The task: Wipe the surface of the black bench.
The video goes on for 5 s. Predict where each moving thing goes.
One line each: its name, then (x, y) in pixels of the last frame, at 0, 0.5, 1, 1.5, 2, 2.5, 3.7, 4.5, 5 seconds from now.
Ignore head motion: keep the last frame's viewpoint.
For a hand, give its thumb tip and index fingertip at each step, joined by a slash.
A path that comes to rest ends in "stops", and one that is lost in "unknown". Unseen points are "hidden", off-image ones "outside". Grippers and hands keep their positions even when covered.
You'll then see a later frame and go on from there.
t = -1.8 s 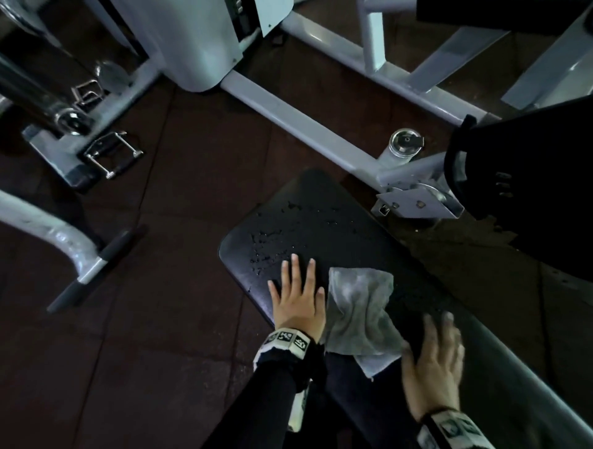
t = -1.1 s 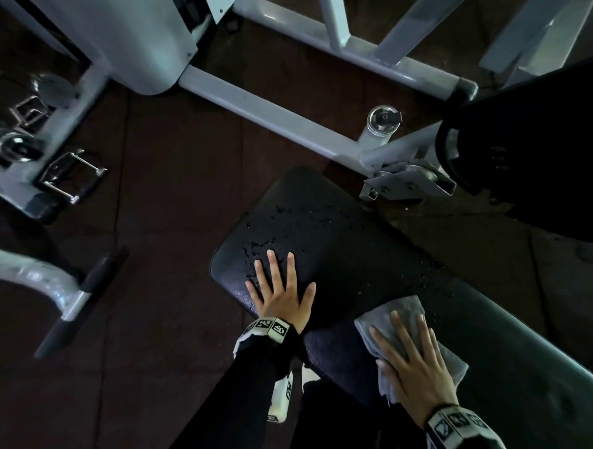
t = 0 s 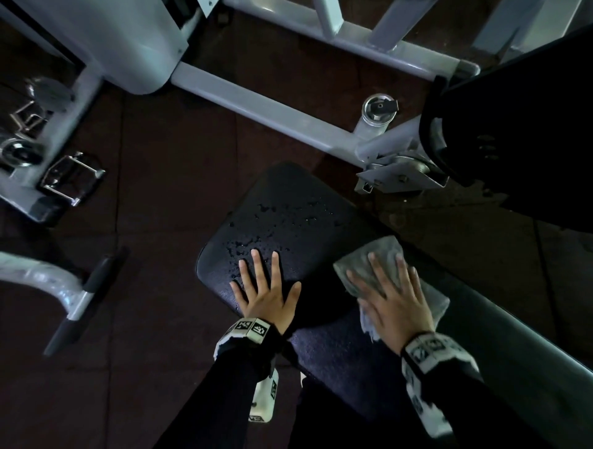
gray cleaning cloth: (387, 282) (465, 319) (400, 256) (523, 348) (469, 307) (365, 226) (303, 182) (300, 183) (289, 232)
left hand: (298, 282)/(273, 251) (297, 282)/(273, 252) (298, 282)/(272, 252) (280, 281)/(263, 252) (254, 267)/(218, 244) (247, 269)/(217, 244) (250, 268)/(222, 245) (251, 269)/(222, 245) (275, 250)/(247, 224)
right hand: (362, 298)/(355, 269) (438, 333)/(434, 303) (381, 258)/(378, 229) (513, 332)/(508, 299) (461, 289)/(460, 267) (357, 216)/(356, 193) (290, 195)/(278, 174) (287, 199)/(269, 178) (326, 234)/(328, 205)

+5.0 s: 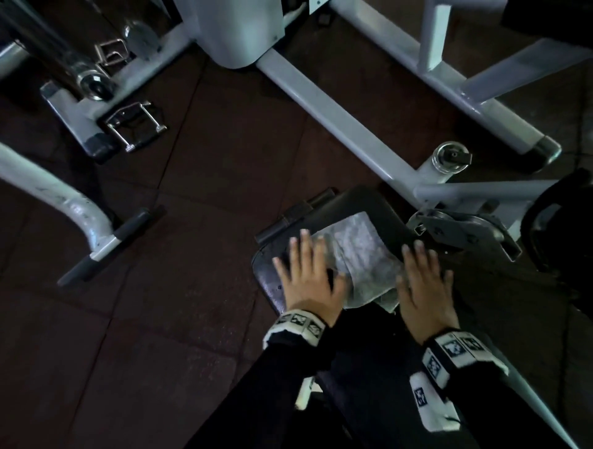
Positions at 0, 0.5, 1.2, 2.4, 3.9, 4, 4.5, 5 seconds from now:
gray cleaning cloth: (361, 259) (347, 284) (299, 248) (303, 310) (308, 332) (289, 300) (317, 347) (273, 266)
left hand: (344, 272)/(320, 237) (364, 312)/(362, 276) (332, 259)/(323, 227) (342, 323)/(329, 289) (309, 319)/(272, 316) (290, 289)/(253, 288) (330, 337)/(283, 326) (277, 256)/(257, 239)
right hand: (399, 274)/(406, 245) (429, 307)/(455, 282) stops

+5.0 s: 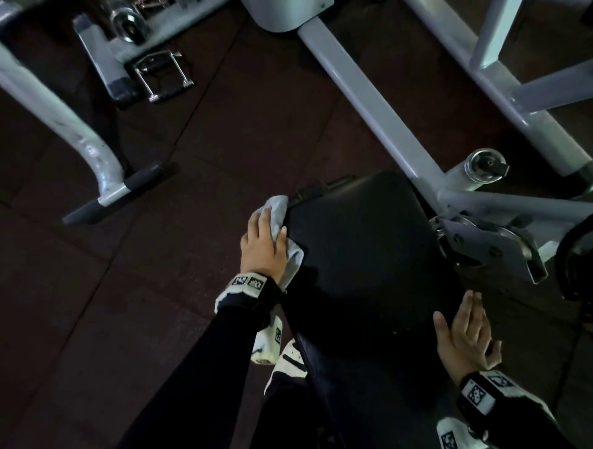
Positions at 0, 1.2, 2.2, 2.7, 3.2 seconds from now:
gray cleaning cloth: (279, 239) (293, 230) (380, 194) (407, 211) (399, 199)
left hand: (284, 229)/(267, 208) (301, 206)/(294, 194) (390, 172)/(393, 162) (428, 258)/(442, 248) (434, 233)/(438, 226)
right hand: (436, 308)/(469, 291) (442, 302)/(470, 289) (438, 307)/(474, 290) (454, 311)/(481, 291) (472, 345)/(488, 327)

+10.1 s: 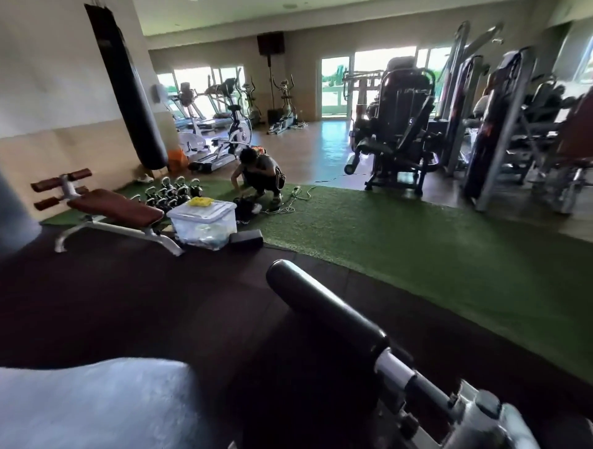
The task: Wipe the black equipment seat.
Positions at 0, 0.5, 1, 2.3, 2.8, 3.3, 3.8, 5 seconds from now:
gray cleaning cloth: hidden hidden (336, 374) (360, 359) (358, 388) (356, 353) (362, 382) (310, 354)

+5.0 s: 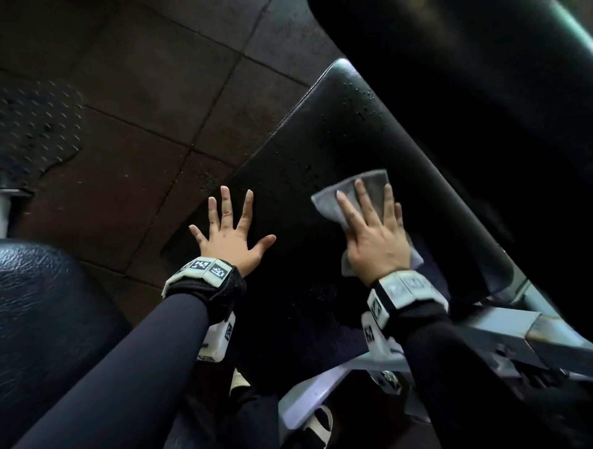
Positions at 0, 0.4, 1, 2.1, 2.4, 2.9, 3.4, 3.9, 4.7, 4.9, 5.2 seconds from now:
gray cleaning cloth: (361, 211) (422, 199) (413, 228) (358, 117) (316, 144) (354, 118) (357, 167) (332, 124) (408, 269) (421, 275) (388, 245)
right hand: (347, 231)/(339, 193) (423, 190)/(428, 171) (400, 238)/(404, 202) (365, 101)/(371, 87) (301, 155)/(290, 125) (356, 102)/(356, 75) (346, 184)/(337, 151) (311, 134)/(306, 102) (401, 290)/(391, 247) (405, 291)/(405, 251) (363, 255)/(366, 219)

